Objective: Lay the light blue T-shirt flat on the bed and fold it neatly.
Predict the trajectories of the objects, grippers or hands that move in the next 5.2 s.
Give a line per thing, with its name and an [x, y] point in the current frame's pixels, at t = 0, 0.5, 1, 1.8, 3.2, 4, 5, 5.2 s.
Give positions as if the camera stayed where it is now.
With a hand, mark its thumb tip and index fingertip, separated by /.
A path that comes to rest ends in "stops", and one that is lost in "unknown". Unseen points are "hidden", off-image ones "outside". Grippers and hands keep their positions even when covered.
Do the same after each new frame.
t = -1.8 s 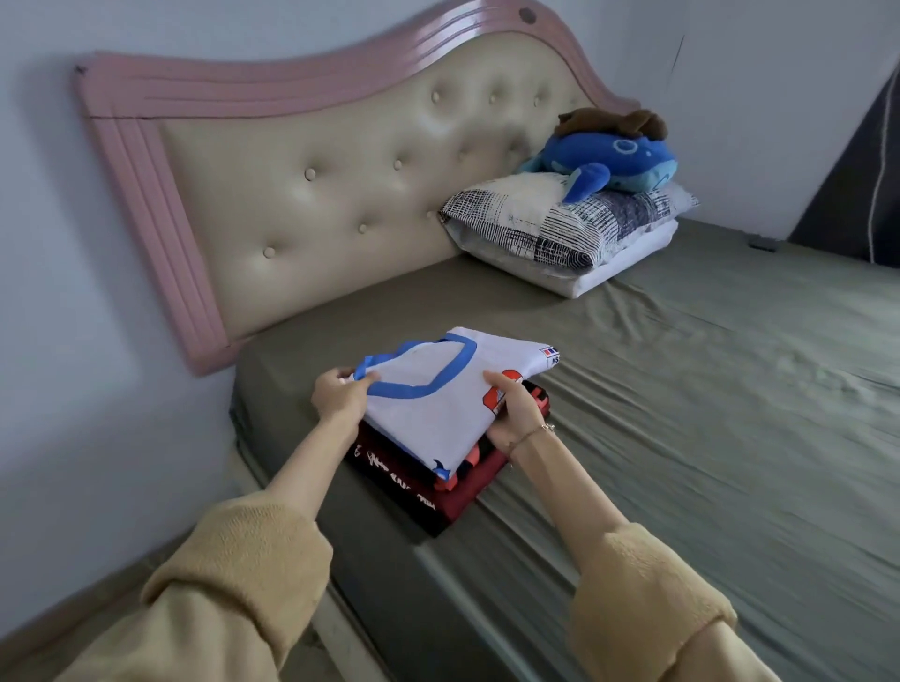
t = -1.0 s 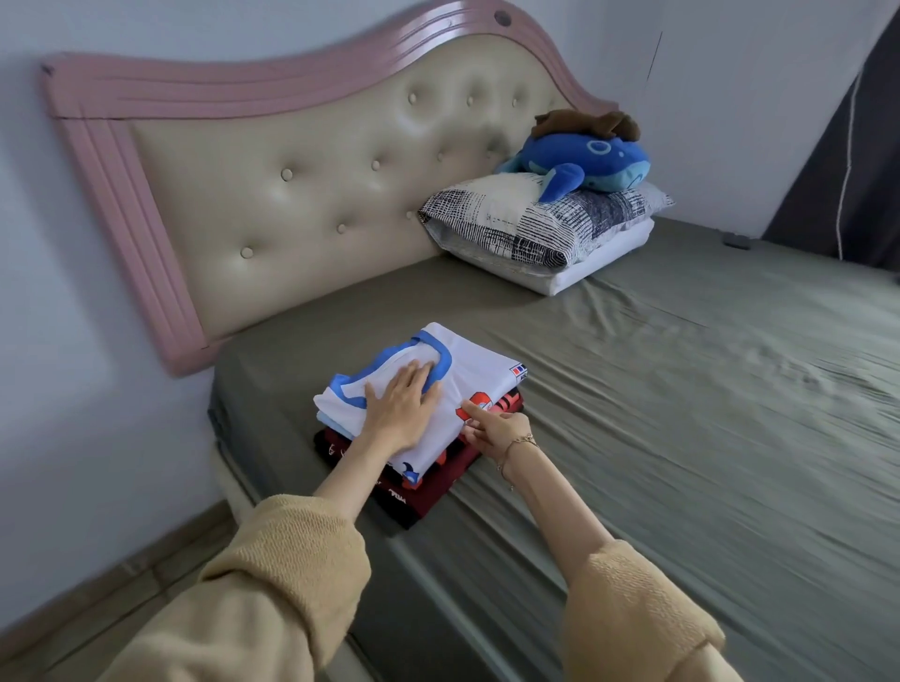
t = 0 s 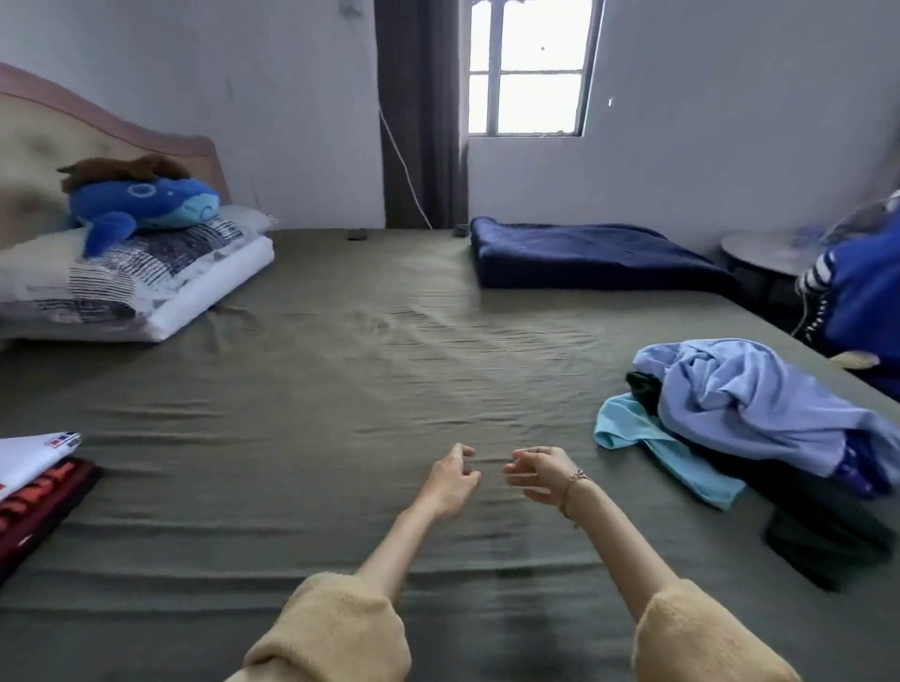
light blue printed T-shirt: [752, 401] [752, 401] [762, 398] [747, 414] [434, 472] [452, 474] [448, 490] [445, 493]
left hand: [476, 473]/[471, 455] [691, 446]/[700, 427] [759, 450]/[762, 432] [637, 378]/[646, 370] [388, 554]/[382, 551] [465, 511]/[445, 553] [504, 513]/[497, 511] [453, 494]/[448, 485]
right hand: [513, 454]/[508, 452] [765, 459]/[757, 448] [763, 456]/[762, 433] [744, 448]/[768, 417] [496, 462]/[514, 467] [514, 481]/[519, 464] [534, 450]/[529, 454] [504, 398]/[513, 389]

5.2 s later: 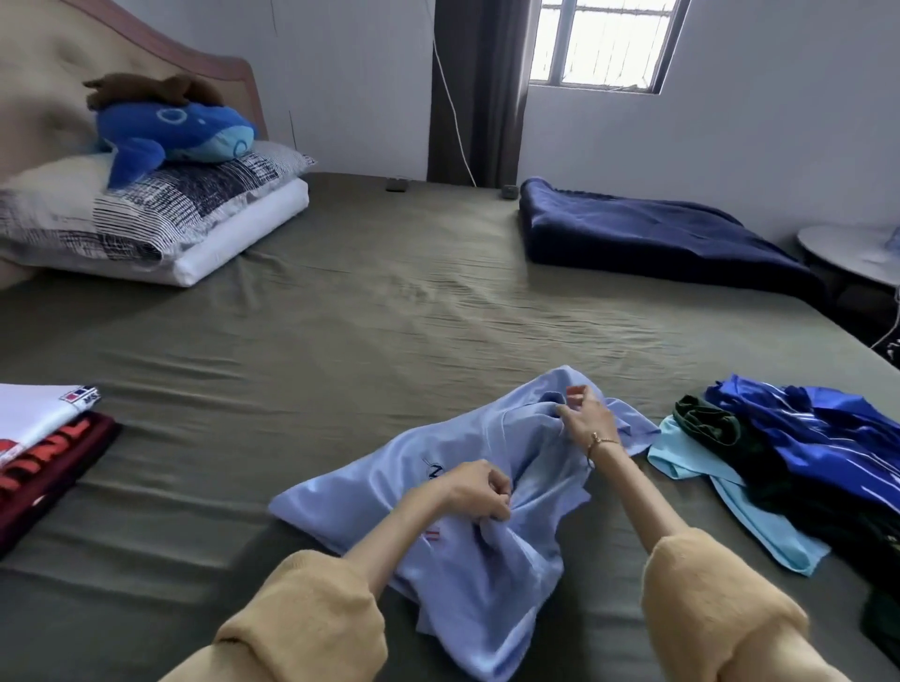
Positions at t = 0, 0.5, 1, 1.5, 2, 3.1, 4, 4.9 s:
light blue printed T-shirt: [478, 499] [463, 480] [461, 314] [509, 286] [505, 180] [366, 392] [377, 357] [372, 357]
left hand: [493, 514]/[491, 508] [383, 420]/[412, 415] [346, 104]/[370, 120] [479, 157]/[470, 153] [391, 163]/[393, 186] [366, 495]/[369, 459] [261, 395]/[264, 365] [237, 383]/[249, 385]
right hand: [557, 404]/[567, 393] [550, 432]/[552, 434] [584, 231]/[578, 228] [677, 158]/[662, 176] [480, 42]/[478, 36] [484, 448]/[510, 447] [492, 397]/[502, 409] [531, 390]/[541, 381]

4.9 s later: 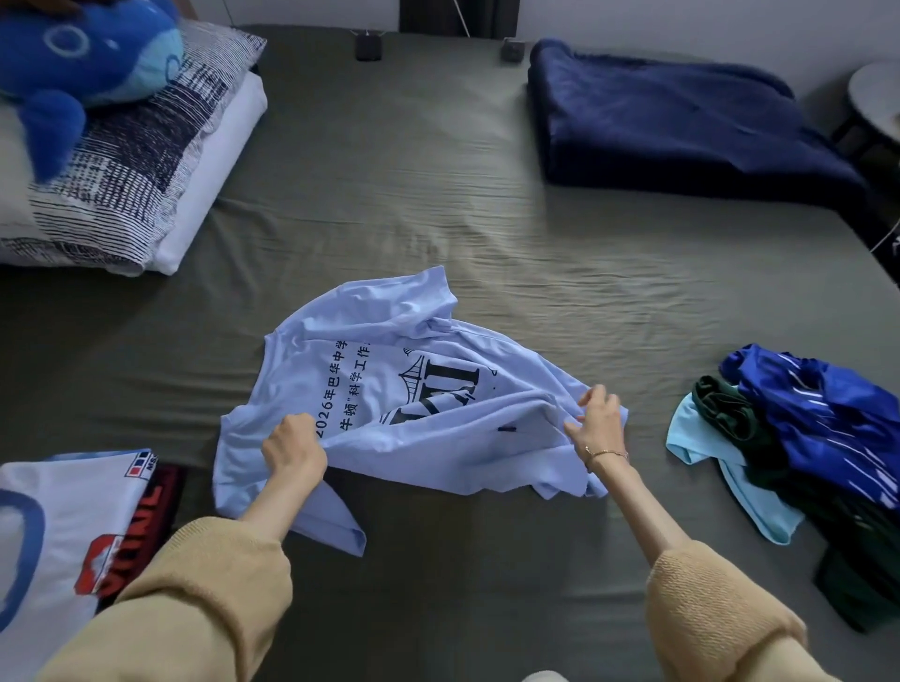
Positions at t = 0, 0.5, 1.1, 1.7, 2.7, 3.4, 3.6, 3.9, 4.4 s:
light blue printed T-shirt: [415, 397] [414, 401] [414, 403] [413, 402] [439, 367] [475, 193] [472, 283] [468, 367] [480, 412]
left hand: [293, 443]/[300, 435] [299, 453]/[308, 447] [298, 459]/[307, 451] [299, 458]/[307, 452] [327, 317]/[330, 320] [299, 160]/[317, 165] [321, 368]/[342, 360] [336, 485]/[347, 481] [368, 532]/[375, 514]
right hand: [571, 418]/[580, 404] [553, 463]/[554, 466] [538, 465]/[559, 473] [539, 467]/[558, 475] [561, 299]/[561, 290] [734, 179]/[740, 172] [673, 348]/[671, 341] [657, 485]/[663, 480] [669, 549]/[673, 542]

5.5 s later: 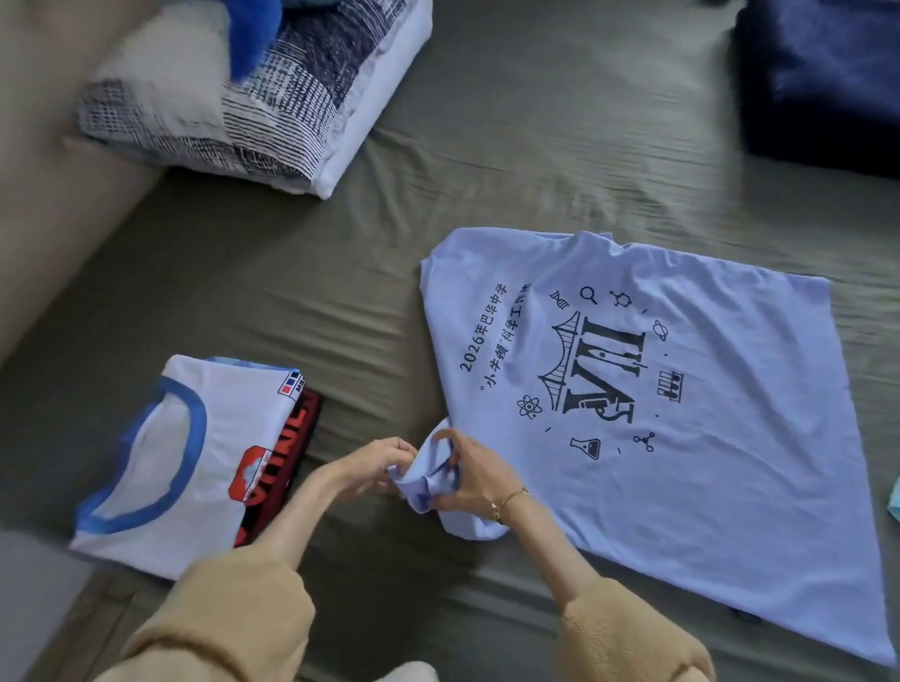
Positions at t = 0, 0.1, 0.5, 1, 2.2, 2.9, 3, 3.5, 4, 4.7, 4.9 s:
light blue printed T-shirt: [640, 401] [637, 399] [613, 396] [599, 399] [594, 408] [597, 407] [597, 409] [593, 398] [536, 378] [520, 345] [565, 340]
left hand: [411, 467]/[418, 464] [395, 482]/[403, 486] [441, 442]/[447, 452] [370, 414]/[361, 412] [376, 459]/[366, 469] [375, 460]/[372, 466] [373, 462]/[369, 467] [381, 386]/[378, 407] [406, 354]/[403, 353] [422, 265]/[410, 260] [464, 242]/[455, 234]
right hand: [429, 495]/[436, 448] [426, 491]/[420, 470] [415, 528]/[404, 529] [402, 536]/[409, 545] [477, 588]/[485, 559] [483, 550]/[493, 546] [485, 574]/[500, 561] [498, 436]/[503, 442] [454, 292]/[441, 279] [498, 227]/[494, 216] [551, 235]/[549, 243]

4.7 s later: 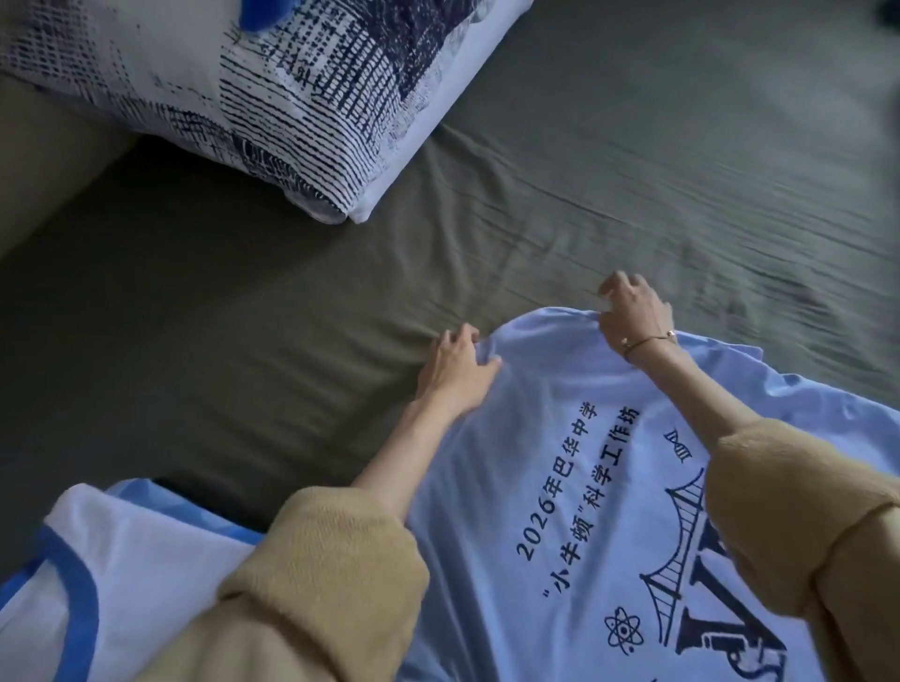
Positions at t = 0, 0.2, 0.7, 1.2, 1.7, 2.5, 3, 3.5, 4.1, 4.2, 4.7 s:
light blue printed T-shirt: [633, 520] [682, 518] [669, 499] [620, 438] [641, 447] [650, 454] [637, 446] [604, 418] [596, 451] [665, 509] [665, 509]
left hand: [498, 353]/[477, 334] [560, 324]/[543, 303] [569, 299]/[549, 311] [548, 301]/[540, 320] [544, 303]/[529, 324] [540, 302]/[530, 324] [537, 300]/[530, 316] [522, 286]/[518, 307] [509, 339]/[498, 335] [495, 337]/[485, 344] [516, 322]/[494, 291]
right hand: [613, 310]/[606, 289] [686, 336]/[677, 343] [711, 316]/[699, 318] [646, 218]/[639, 222] [706, 270]/[722, 257] [743, 290]/[753, 284] [691, 253]/[711, 258] [674, 218]/[677, 221] [558, 275]/[553, 278] [558, 268]/[552, 269] [741, 385]/[768, 354]

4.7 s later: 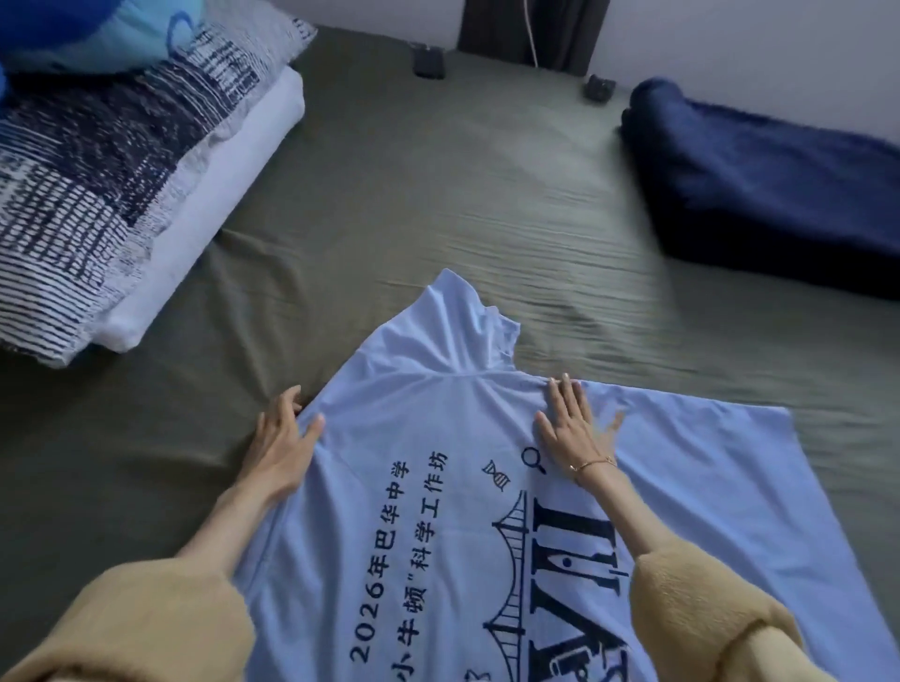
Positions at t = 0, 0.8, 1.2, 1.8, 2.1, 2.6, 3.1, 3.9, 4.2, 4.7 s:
left hand: [319, 411]/[295, 385] [630, 437]/[603, 392] [694, 473]/[671, 422] [696, 617]/[668, 561] outside/[625, 667] outside outside outside outside outside
right hand: [539, 409]/[554, 375] [716, 434]/[739, 405] [726, 449]/[727, 409] [767, 597]/[757, 554] outside/[845, 658] outside outside outside outside outside

